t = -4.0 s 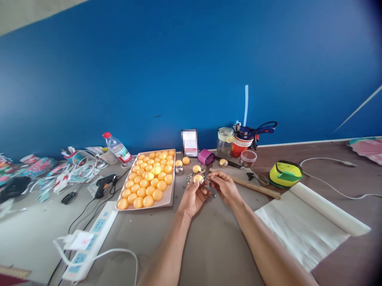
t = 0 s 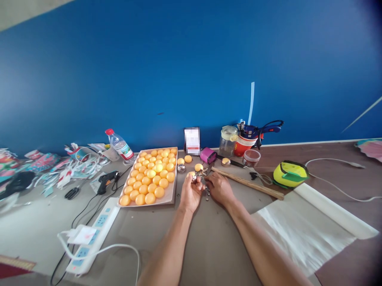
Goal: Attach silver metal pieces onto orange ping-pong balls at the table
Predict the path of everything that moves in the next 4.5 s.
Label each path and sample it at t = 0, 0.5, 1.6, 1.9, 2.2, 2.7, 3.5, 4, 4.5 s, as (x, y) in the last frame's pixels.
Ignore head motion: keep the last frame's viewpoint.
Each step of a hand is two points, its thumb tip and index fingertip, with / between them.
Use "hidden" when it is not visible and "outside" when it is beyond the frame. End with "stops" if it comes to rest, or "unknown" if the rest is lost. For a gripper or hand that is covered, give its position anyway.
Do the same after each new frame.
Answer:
orange ping-pong ball with silver pieces: (193, 176) (194, 176) (195, 177) (200, 180) (198, 179) (196, 179) (196, 179) (199, 180) (200, 181)
left hand: (192, 173)/(195, 177) (193, 174)/(196, 176) (191, 174)/(197, 179) (197, 175)/(203, 180) (206, 180)/(201, 176) (208, 181)/(201, 178) (206, 181)/(200, 178) (195, 174)/(203, 178) (195, 178)/(201, 179)
right hand: (209, 181)/(204, 180) (214, 180)/(208, 179) (214, 177)/(212, 176) (213, 175)/(213, 172) (208, 177)/(209, 175) (207, 179)/(205, 178) (206, 182)/(207, 184) stops

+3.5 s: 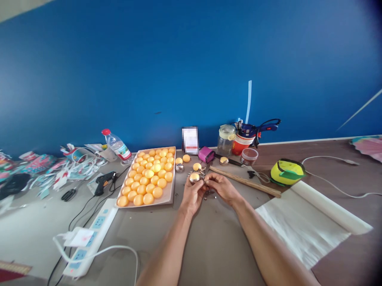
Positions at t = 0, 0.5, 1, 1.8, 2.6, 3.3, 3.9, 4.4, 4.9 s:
orange ping-pong ball with silver pieces: (195, 178) (197, 179) (198, 180) (189, 177) (182, 177) (172, 177) (171, 176) (172, 176) (177, 174)
pile of small silver metal pieces: (201, 174) (201, 174) (201, 174) (201, 174) (197, 178) (195, 179) (201, 177) (198, 176) (201, 179)
left hand: (204, 180)/(198, 177) (193, 174)/(201, 178) (193, 177)/(200, 178) (194, 175)/(193, 178) (185, 172)/(186, 177) (178, 173)/(175, 174) (176, 172)/(172, 172) (178, 172)/(175, 173) (182, 171)/(178, 172)
right hand: (205, 181)/(206, 183) (203, 182)/(205, 183) (203, 184)/(204, 184) (212, 179)/(207, 176) (199, 198)/(198, 181) (188, 199)/(182, 194) (188, 199)/(180, 186) (189, 193)/(188, 182) (208, 173)/(205, 167)

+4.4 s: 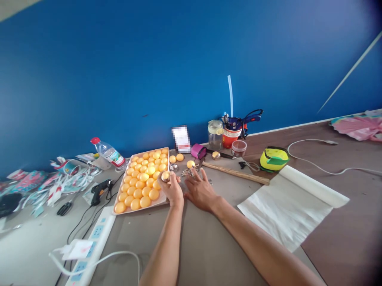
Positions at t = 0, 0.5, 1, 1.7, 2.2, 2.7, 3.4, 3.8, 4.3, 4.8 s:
orange ping-pong ball with silver pieces: (166, 176) (171, 174) (176, 173) (179, 171) (187, 173) (187, 173) (189, 176) (189, 176) (179, 173) (183, 173)
left hand: (171, 172)/(168, 173) (175, 171)/(172, 172) (181, 170)/(177, 169) (183, 170)/(182, 169) (180, 168)/(191, 176) (180, 170)/(191, 175) (184, 172)/(189, 174) (181, 171)/(189, 174) (172, 169)/(180, 174) (176, 169)/(184, 176)
right hand: (185, 191)/(183, 181) (201, 169)/(198, 163) (207, 175)/(201, 176) (202, 173)/(200, 175) (195, 172)/(196, 173) (192, 175)/(194, 177) (193, 176)/(197, 177) (195, 173)/(196, 175) (202, 179)/(197, 180) (203, 169)/(201, 171)

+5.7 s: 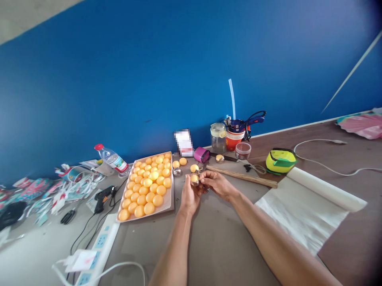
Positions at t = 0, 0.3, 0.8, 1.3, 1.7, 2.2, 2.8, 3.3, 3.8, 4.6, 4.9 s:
orange ping-pong ball with silver pieces: (195, 180) (195, 182) (195, 182) (189, 181) (185, 180) (185, 179) (188, 179) (191, 178) (192, 177) (194, 181) (195, 182)
right hand: (200, 180)/(202, 182) (200, 181)/(202, 183) (200, 184)/(202, 184) (202, 176)/(204, 178) (207, 180)/(202, 180) (206, 179)/(203, 180) (206, 179)/(199, 178) (204, 174)/(199, 174) (204, 173)/(203, 173) (198, 181)/(200, 182) (199, 182)/(202, 183)

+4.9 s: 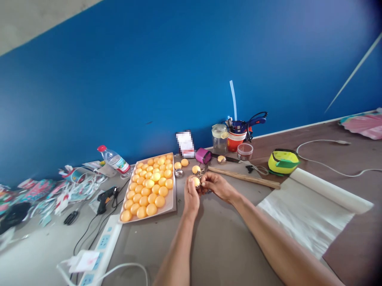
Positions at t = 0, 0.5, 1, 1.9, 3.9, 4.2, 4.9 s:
orange ping-pong ball with silver pieces: (196, 183) (197, 182) (195, 183) (187, 179) (195, 179) stops
left hand: (191, 179)/(196, 181) (194, 179)/(197, 181) (190, 178)/(197, 184) (181, 175)/(188, 182) (192, 177)/(193, 176) (192, 179)/(193, 178) unknown
right hand: (200, 183)/(204, 184) (202, 184)/(205, 186) (200, 181)/(203, 183) (206, 180)/(203, 183) (198, 181)/(201, 183) (198, 183)/(202, 183) (205, 175)/(206, 178)

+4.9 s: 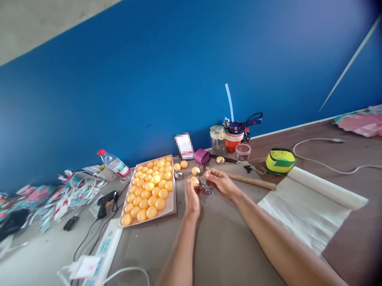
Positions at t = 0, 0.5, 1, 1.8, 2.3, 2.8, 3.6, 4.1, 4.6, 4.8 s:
right hand: (205, 176)/(206, 179) (208, 181)/(207, 184) (205, 173)/(205, 175) (208, 181)/(206, 182) (202, 177)/(202, 178) (198, 183)/(200, 183) (199, 185)/(200, 186) stops

